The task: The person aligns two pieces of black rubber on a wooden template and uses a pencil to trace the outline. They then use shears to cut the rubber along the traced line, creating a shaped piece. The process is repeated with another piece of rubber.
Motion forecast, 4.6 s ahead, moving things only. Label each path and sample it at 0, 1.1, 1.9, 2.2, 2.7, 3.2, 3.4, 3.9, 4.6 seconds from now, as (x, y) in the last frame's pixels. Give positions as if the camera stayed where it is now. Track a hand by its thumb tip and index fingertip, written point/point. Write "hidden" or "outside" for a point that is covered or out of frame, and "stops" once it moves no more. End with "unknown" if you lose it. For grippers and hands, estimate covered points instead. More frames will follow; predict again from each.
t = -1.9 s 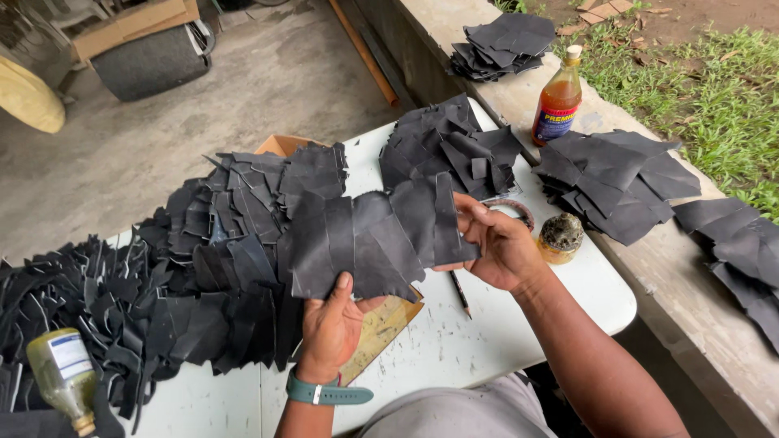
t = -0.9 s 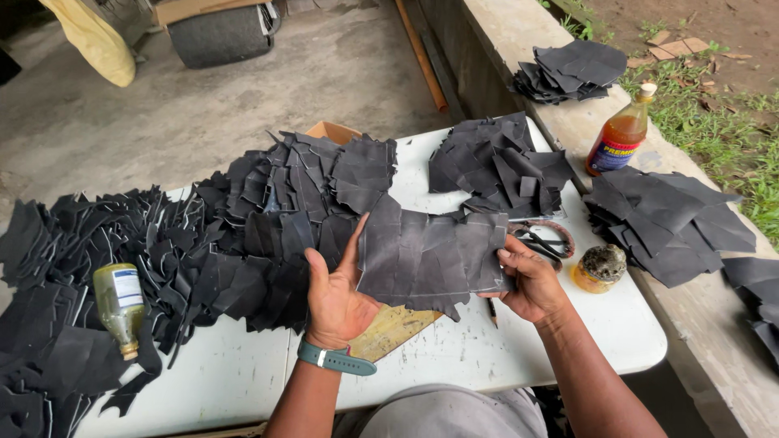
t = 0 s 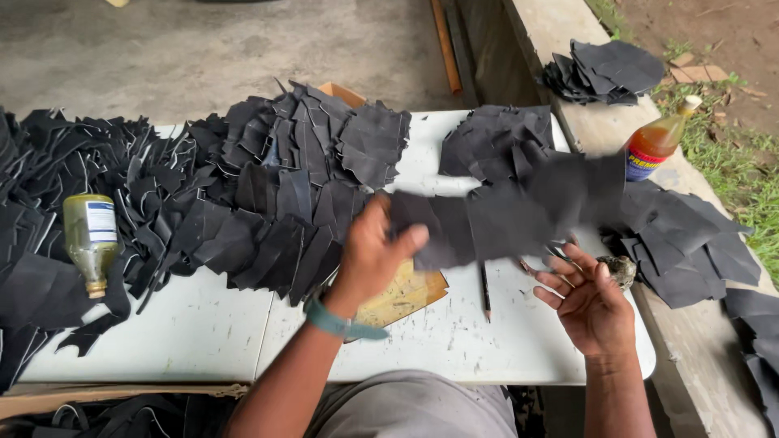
yellow wooden template: (399, 298) (390, 280) (396, 299) stops
black pencil: (484, 290) (484, 290) (484, 290) (502, 261) (538, 296) stops
small curved black rubber piece: hidden (452, 212) (429, 221) (425, 225) (418, 226) stops
left hand: (426, 230)/(415, 208) (384, 288)/(379, 261) (419, 246)/(397, 232) (415, 247)/(413, 226) (405, 243)/(403, 231) (403, 241)/(402, 228) (403, 240)/(402, 228) (395, 236)/(388, 222) (443, 252)/(433, 229)
right hand: (603, 269)/(572, 259) (500, 279)/(511, 251) (437, 294)/(451, 235) (501, 291)/(495, 270) (478, 272)/(478, 241) (461, 270)/(464, 239) stops

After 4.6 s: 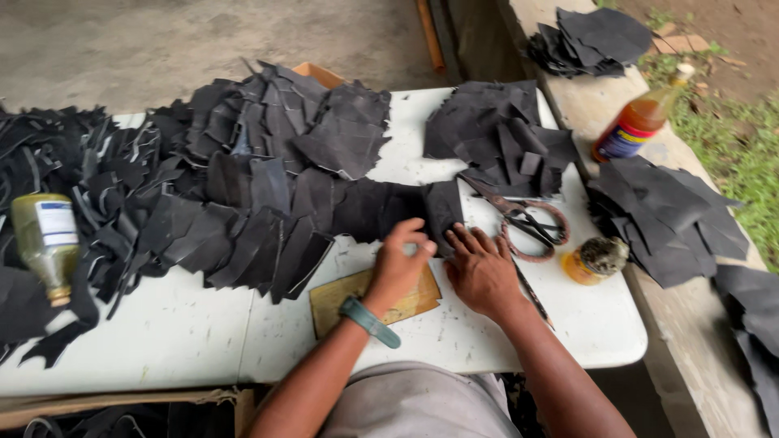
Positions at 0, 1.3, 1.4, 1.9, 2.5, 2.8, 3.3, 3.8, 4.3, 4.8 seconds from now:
yellow wooden template: (371, 301) (371, 301) (371, 301) (371, 301) (371, 301) (371, 301) (364, 298) (446, 329) stops
bunch of black rubber pieces: (185, 234) (185, 234) (185, 234) (185, 234) (199, 239) (152, 241) (224, 262) (379, 275) (399, 268) (434, 253)
left hand: (430, 246)/(419, 222) (135, 262)/(130, 255) (136, 257)/(128, 251) (151, 206)/(153, 192) (206, 226)/(201, 213) (158, 220)/(152, 205) (193, 247)/(198, 227) (354, 266)/(357, 245) (347, 235)/(394, 233) (372, 249)/(396, 243)
right hand: (449, 266)/(451, 231) (365, 295)/(356, 269) (342, 299)/(332, 272) (281, 306)/(270, 260) (267, 298)/(261, 255) (269, 294)/(262, 252) (357, 331)/(344, 274) (426, 370)/(425, 285) (457, 263)/(428, 256) (484, 251)/(455, 248)

